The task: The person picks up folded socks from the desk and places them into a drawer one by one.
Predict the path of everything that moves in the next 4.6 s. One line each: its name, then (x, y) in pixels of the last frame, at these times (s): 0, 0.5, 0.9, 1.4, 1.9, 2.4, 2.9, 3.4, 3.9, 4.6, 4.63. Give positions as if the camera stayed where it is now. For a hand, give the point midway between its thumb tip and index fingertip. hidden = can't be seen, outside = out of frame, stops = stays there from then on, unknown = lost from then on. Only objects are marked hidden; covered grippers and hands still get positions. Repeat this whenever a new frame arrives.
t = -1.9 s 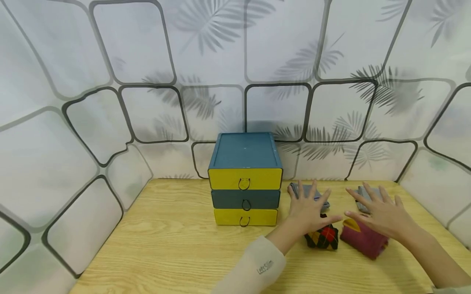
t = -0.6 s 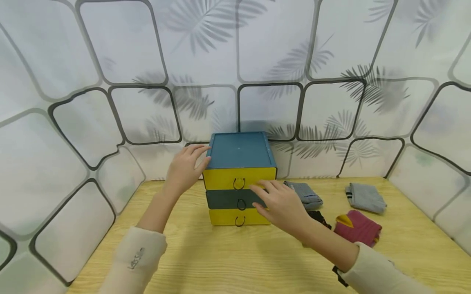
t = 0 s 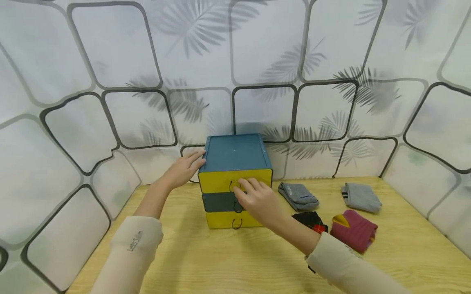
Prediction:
yellow plastic drawer: (235, 180) (236, 181) (236, 186) (237, 195) (238, 204) (238, 210) (239, 220) (239, 231) (239, 235) stops
right hand: (235, 189) (234, 186) (235, 190) (237, 202) (239, 210) (238, 216) (238, 228) (239, 240) (240, 245) (306, 200) (307, 202)

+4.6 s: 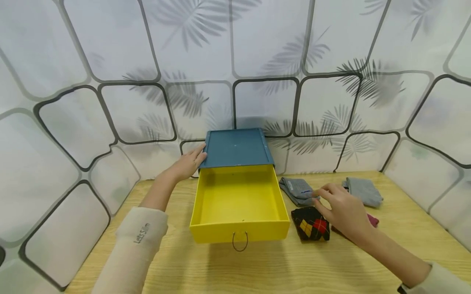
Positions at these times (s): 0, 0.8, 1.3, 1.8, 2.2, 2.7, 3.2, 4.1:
black argyle folded socks: (311, 224) (310, 224) (309, 225) (305, 225) (307, 219) (311, 199) (313, 179) (246, 188)
right hand: (309, 199) (316, 217) (313, 222) (306, 212) (311, 211) (316, 189) (318, 167) (249, 175)

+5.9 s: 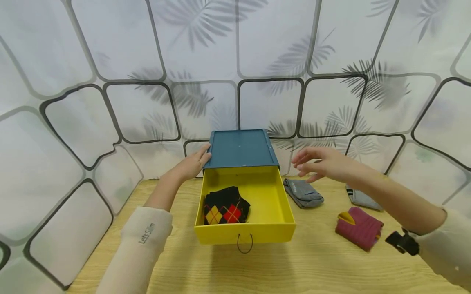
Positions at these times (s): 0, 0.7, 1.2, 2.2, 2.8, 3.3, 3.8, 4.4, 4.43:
maroon folded socks with yellow patch: (360, 228) (360, 228) (361, 225) (359, 228) (358, 229) (357, 230) (353, 217) (349, 195) (348, 194)
right hand: (295, 167) (347, 197) (347, 218) (360, 219) (358, 216) (355, 216) (354, 201) (354, 178) (354, 176)

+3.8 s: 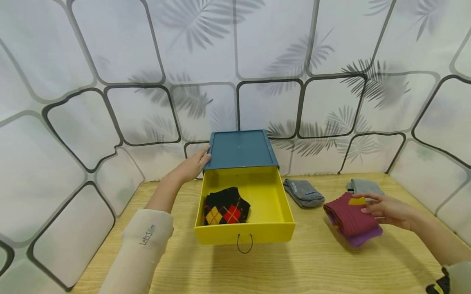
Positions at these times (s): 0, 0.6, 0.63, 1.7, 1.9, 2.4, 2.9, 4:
maroon folded socks with yellow patch: (352, 218) (348, 196) (347, 195) (295, 169) (278, 176) (258, 192) (255, 198) (249, 188)
right hand: (354, 202) (354, 178) (353, 177) (304, 149) (286, 156) (265, 175) (258, 189) (243, 232)

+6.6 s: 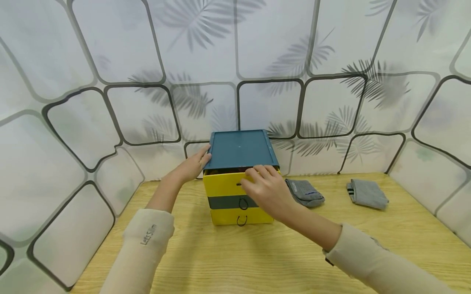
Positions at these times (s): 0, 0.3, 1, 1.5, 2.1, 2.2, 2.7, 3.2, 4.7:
teal plastic drawer: (242, 202) (242, 202) (242, 202) (242, 198) (243, 209) (243, 213) (244, 226) (245, 239) (246, 252)
right hand: (243, 182) (243, 179) (240, 203) (244, 204) (246, 217) (246, 221) (247, 235) (248, 252) (291, 170)

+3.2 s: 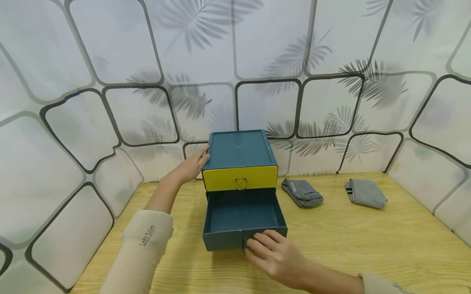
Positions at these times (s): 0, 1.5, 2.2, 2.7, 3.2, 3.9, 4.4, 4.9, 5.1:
teal plastic drawer: (244, 239) (245, 252) stops
gray folded socks with blue stripe: (302, 193) (302, 193) (301, 193) (302, 195) (304, 196) (309, 201) (314, 196) (316, 193) (310, 199)
right hand: (247, 252) (289, 169) (308, 190) (305, 198) (309, 188) (314, 191) (319, 185) (322, 181) (314, 185)

